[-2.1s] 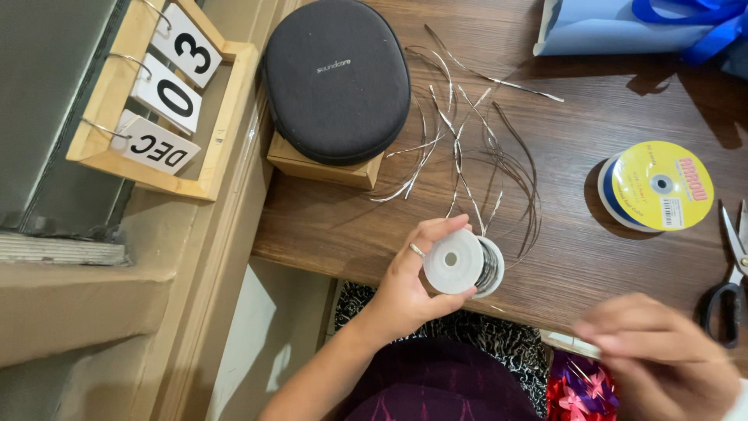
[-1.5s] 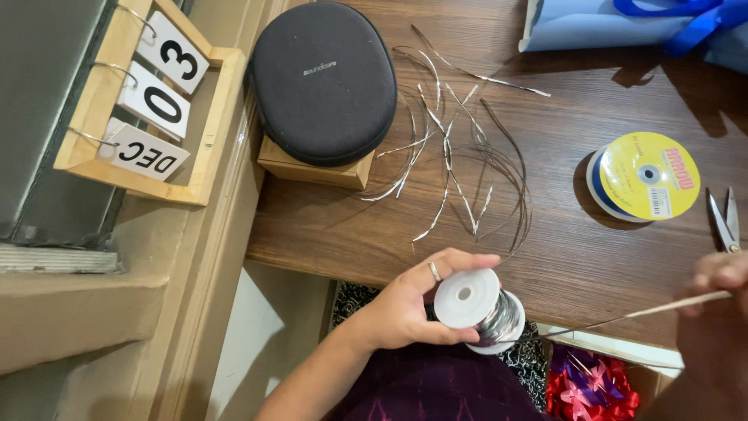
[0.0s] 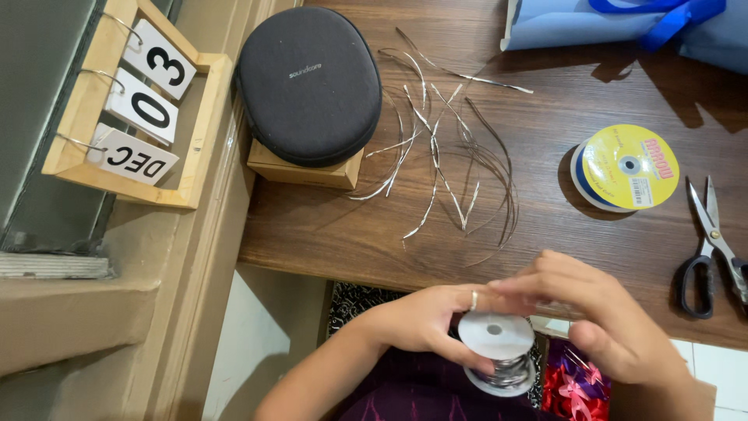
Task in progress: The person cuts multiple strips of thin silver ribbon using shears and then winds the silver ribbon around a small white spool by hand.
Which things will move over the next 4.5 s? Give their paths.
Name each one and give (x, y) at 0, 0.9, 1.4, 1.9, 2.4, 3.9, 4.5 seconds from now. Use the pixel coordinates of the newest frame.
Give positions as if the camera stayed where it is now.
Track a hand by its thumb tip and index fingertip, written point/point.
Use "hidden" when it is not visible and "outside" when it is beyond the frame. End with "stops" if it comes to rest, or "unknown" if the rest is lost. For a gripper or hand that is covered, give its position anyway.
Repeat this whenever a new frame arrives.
small white spool of silver ribbon: (498, 349) (500, 342) (495, 336) (488, 322) (491, 313) (489, 288) (486, 281)
left hand: (489, 369)/(526, 313) (489, 368)/(530, 294) (489, 368)/(529, 303) (485, 353)/(512, 306) (488, 335)/(509, 303) (496, 320)/(498, 272) (475, 290)/(470, 262)
right hand: (576, 336)/(493, 295) (610, 347)/(593, 307) (571, 347)/(549, 307) (539, 347)/(542, 324) (516, 333)/(494, 306) (526, 308)/(511, 297) (538, 287)/(525, 262)

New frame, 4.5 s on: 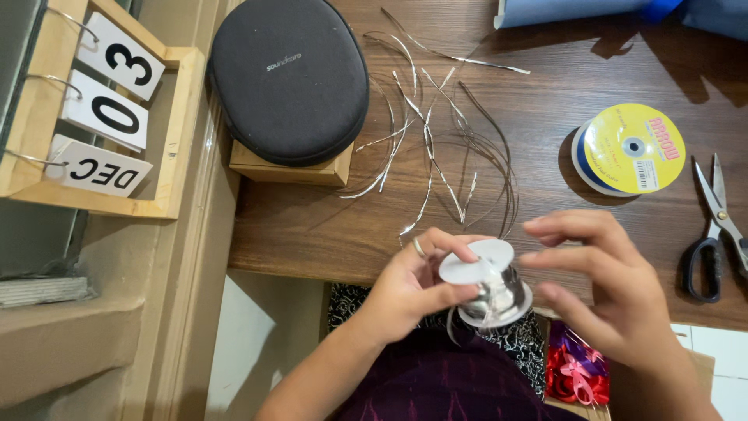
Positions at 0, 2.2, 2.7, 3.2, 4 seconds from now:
small white spool of silver ribbon: (486, 283) (494, 305) (491, 310) (504, 320) (532, 341)
left hand: (475, 294)/(469, 263) (495, 344)/(491, 324) (478, 359)/(483, 317) (511, 352)/(502, 344) (507, 365)/(520, 316)

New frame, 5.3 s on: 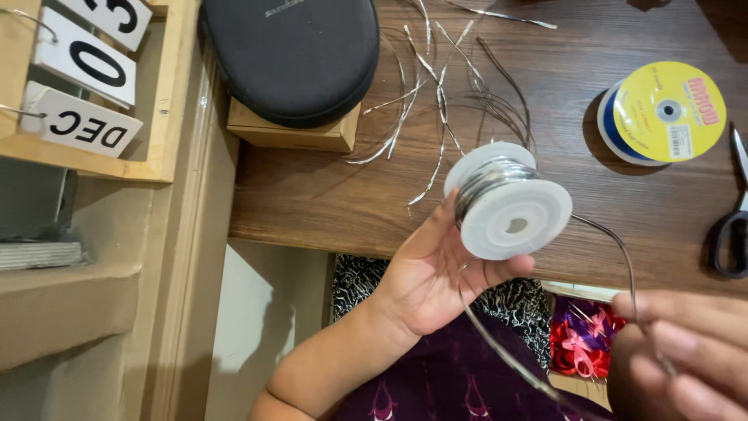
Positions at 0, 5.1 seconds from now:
small white spool of silver ribbon: (506, 201) (568, 324)
left hand: (451, 196)/(507, 190) (540, 357)/(555, 303)
right hand: (642, 375)/(642, 337) (580, 398)/(572, 346)

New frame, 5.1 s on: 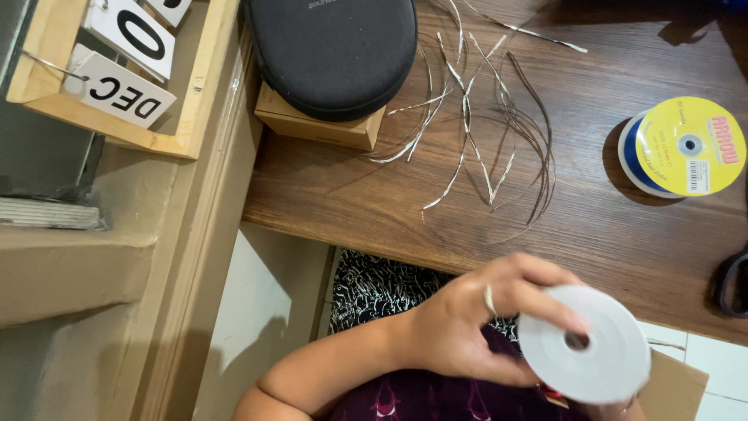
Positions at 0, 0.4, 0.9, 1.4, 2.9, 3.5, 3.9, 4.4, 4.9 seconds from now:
small white spool of silver ribbon: (583, 345) (501, 236) (514, 240) (523, 278) (512, 251) (534, 290) (526, 282) (520, 265) (415, 199)
left hand: (551, 375)/(573, 323) (468, 253)/(475, 209) (475, 244)/(493, 209) (508, 289)/(516, 243) (488, 254)/(496, 218) (520, 310)/(535, 265) (514, 298)/(523, 252) (513, 280)/(515, 236) (416, 227)/(404, 193)
right hand: outside/(572, 370) (632, 321)/(650, 317) (524, 300)/(537, 300) (548, 285)/(527, 279) (517, 281)/(513, 288) (514, 280)/(526, 284) (515, 274)/(522, 269) (523, 270)/(506, 243) (588, 278)/(586, 271)

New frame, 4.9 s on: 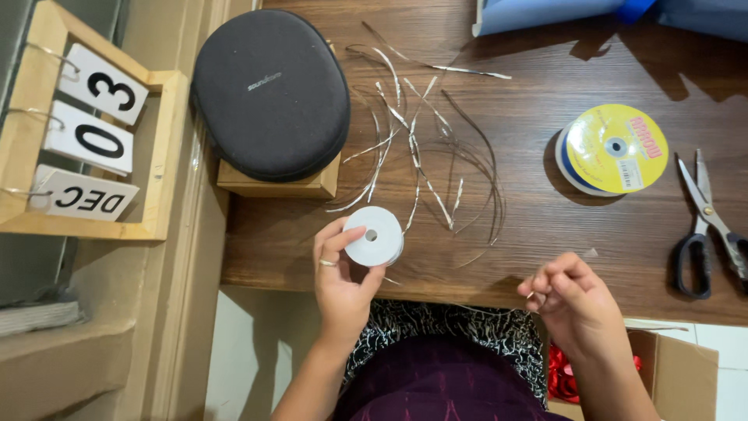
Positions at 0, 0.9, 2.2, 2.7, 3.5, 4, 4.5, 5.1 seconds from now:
small white spool of silver ribbon: (373, 237) (362, 240) (368, 242) (368, 242) (368, 242) (368, 247) stops
left hand: (383, 261)/(364, 232) (373, 269)/(350, 232) (486, 305)/(486, 299) (470, 312)/(467, 308) (402, 271)/(371, 225) (384, 267)/(363, 215) (393, 270)/(364, 211) (386, 271)/(354, 220)
right hand: (552, 281)/(549, 274) (593, 325)/(596, 313) (492, 295)/(491, 289) (559, 239)/(564, 241) (603, 270)/(592, 264) (529, 297)/(517, 292) (515, 295)/(499, 286) (519, 293)/(504, 282)

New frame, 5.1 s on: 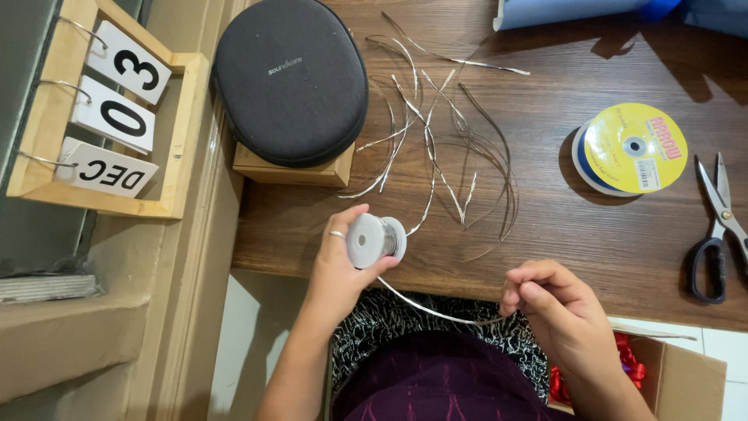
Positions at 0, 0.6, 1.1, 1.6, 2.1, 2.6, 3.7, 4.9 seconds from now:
small white spool of silver ribbon: (375, 241) (427, 271) (451, 282) (453, 275) (430, 262) (432, 264) (462, 278) (488, 300)
left hand: (395, 262)/(365, 210) (431, 299)/(431, 233) (456, 310)/(454, 237) (470, 318)/(457, 232) (444, 289)/(436, 220) (450, 305)/(435, 218) (487, 323)/(439, 222) (506, 359)/(472, 276)
right hand: (528, 289)/(515, 277) (470, 310)/(461, 298) (482, 302)/(495, 258) (482, 303)/(484, 261) (481, 318)/(486, 311) (488, 333)/(460, 297) (497, 303)/(492, 285) (512, 311)/(528, 301)

